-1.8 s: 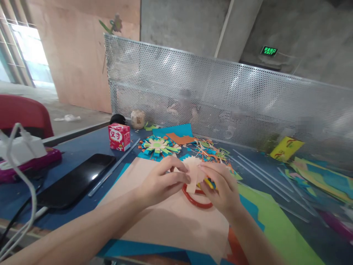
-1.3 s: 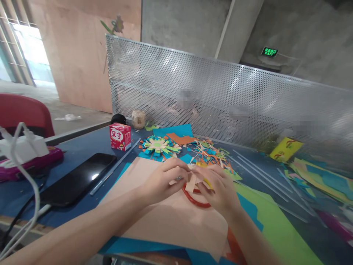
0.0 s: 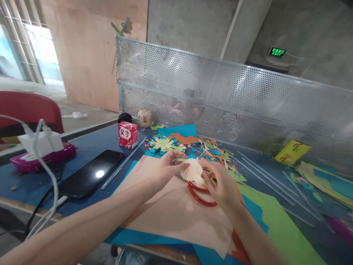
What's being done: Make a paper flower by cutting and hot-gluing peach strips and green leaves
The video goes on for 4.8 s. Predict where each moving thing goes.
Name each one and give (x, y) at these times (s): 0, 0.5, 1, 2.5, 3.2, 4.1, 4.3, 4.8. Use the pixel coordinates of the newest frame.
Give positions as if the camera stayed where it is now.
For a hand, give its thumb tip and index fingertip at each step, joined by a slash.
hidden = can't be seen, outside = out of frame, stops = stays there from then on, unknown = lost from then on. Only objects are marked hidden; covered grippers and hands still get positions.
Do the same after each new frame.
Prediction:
peach paper flower with orange center: (193, 172) (192, 171) (193, 171) (191, 167) (183, 156) (195, 168) (193, 171) (195, 174)
left hand: (190, 164)/(184, 157) (193, 165)/(187, 158) (196, 172)/(191, 164) (193, 168)/(185, 160) (184, 159)/(180, 152) (188, 169)/(192, 154) (192, 168)/(192, 157) (196, 171)/(198, 162)
right hand: (205, 172)/(199, 162) (194, 173)/(197, 160) (193, 176)/(195, 162) (199, 171)/(198, 169) (198, 181)/(196, 177) (202, 167)/(202, 161) (203, 168)/(204, 155) (197, 172)/(198, 165)

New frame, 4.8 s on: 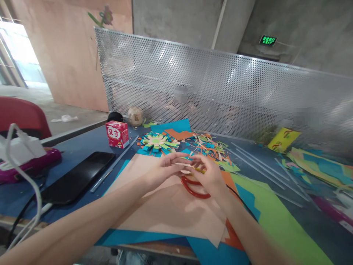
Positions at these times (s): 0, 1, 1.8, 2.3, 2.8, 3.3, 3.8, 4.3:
peach paper flower with orange center: (187, 169) (185, 172) (177, 174) (178, 173) (183, 175) (182, 173) (188, 170) (184, 162)
left hand: (186, 166)/(189, 157) (185, 172)/(187, 158) (174, 159)/(179, 154) (172, 155)/(171, 154) (183, 166)/(182, 165) outside (187, 162)/(195, 158) (186, 163)/(184, 161)
right hand: (189, 166)/(190, 160) (190, 159)/(188, 162) (179, 160)/(176, 161) (188, 156)/(188, 151) (224, 160)/(224, 159) (230, 173)/(228, 165) (188, 161)/(186, 156) (198, 158)/(191, 151)

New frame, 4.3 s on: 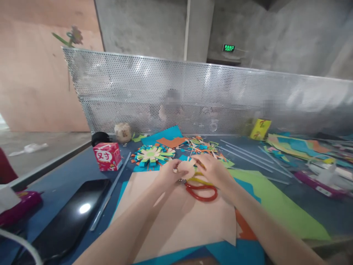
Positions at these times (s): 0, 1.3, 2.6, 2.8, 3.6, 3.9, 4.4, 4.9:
peach paper flower with orange center: (186, 170) (191, 165) (165, 152) (169, 155) (173, 159) (172, 159) (174, 162) (173, 162)
red and yellow scissors: (196, 188) (196, 188) (204, 160) (201, 164) (202, 166) (201, 167) stops
left hand: (188, 171)/(185, 169) (187, 166)/(184, 165) (156, 158)/(159, 150) (163, 156)/(164, 151) (171, 156)/(172, 150) (171, 157)/(171, 150) (173, 158)/(174, 152) (173, 158)/(174, 152)
right hand: (198, 163)/(190, 158) (200, 166)/(198, 162) (212, 167)/(208, 155) (203, 171)/(204, 157) (202, 174)/(202, 162) (200, 176)/(201, 163) (200, 176)/(202, 167) (201, 175)/(204, 167)

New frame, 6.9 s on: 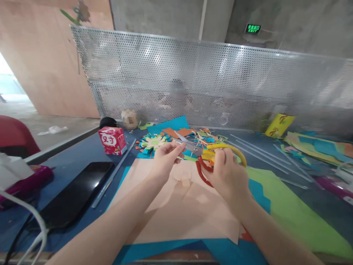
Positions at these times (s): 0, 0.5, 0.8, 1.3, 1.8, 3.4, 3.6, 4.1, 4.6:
red and yellow scissors: (202, 154) (202, 156) (202, 156) (199, 157) (201, 156) (204, 155) (210, 170) (220, 177) (218, 176)
left hand: (187, 143)/(182, 151) (183, 146)/(183, 150) (184, 145)/(183, 148) (181, 147)/(177, 151) (183, 147)/(181, 149) (171, 138)/(170, 141) (169, 133)/(168, 138) (165, 133)/(171, 123) (164, 164)/(171, 122)
right hand: (203, 159)/(215, 155) (214, 158)/(214, 158) (214, 157)/(214, 158) (211, 161)/(208, 159) (212, 157)/(214, 156) (206, 161)/(219, 154) (205, 171)/(224, 162) (205, 182)/(223, 174) (209, 173)/(225, 176)

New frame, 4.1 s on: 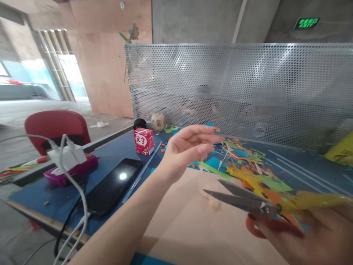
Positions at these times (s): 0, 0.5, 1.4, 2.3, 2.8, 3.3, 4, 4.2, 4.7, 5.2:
red and yellow scissors: (270, 209) (267, 206) (260, 203) (254, 198) (247, 178) (240, 179) (237, 181) (237, 181) (240, 175) (236, 180)
left hand: (211, 144)/(214, 131) (219, 186)/(233, 134) (216, 176)/(217, 127) (200, 158)/(202, 124) (224, 173)/(237, 169) (218, 169)/(238, 166) (223, 170)/(230, 168) (221, 170)/(228, 168) (217, 166)/(233, 158) (220, 168)/(242, 155)
right hand: (248, 210)/(274, 205) (255, 200)/(276, 208) (256, 196)/(283, 204) (247, 200)/(276, 196) (244, 186)/(264, 180) (241, 186)/(255, 180) (236, 186)/(246, 178) (235, 187)/(246, 178) (240, 187)/(246, 177) (236, 189)/(244, 180)

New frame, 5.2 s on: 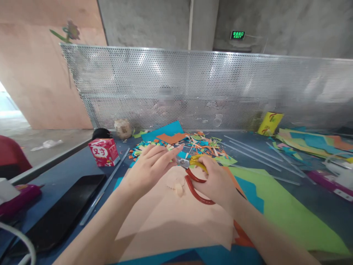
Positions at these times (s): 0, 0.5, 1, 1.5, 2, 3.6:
red and yellow scissors: (190, 168) (189, 169) (191, 166) (191, 167) (190, 167) (199, 161)
left hand: (172, 162)/(183, 147) (172, 163)/(183, 146) (161, 149)/(167, 136) (173, 161)/(184, 145) (170, 159)/(182, 142) (168, 152)/(170, 149)
right hand: (190, 175)/(196, 166) (189, 176)/(195, 166) (189, 174)/(195, 164) (188, 175)/(195, 164) (188, 175)/(195, 164) (208, 168)/(196, 180)

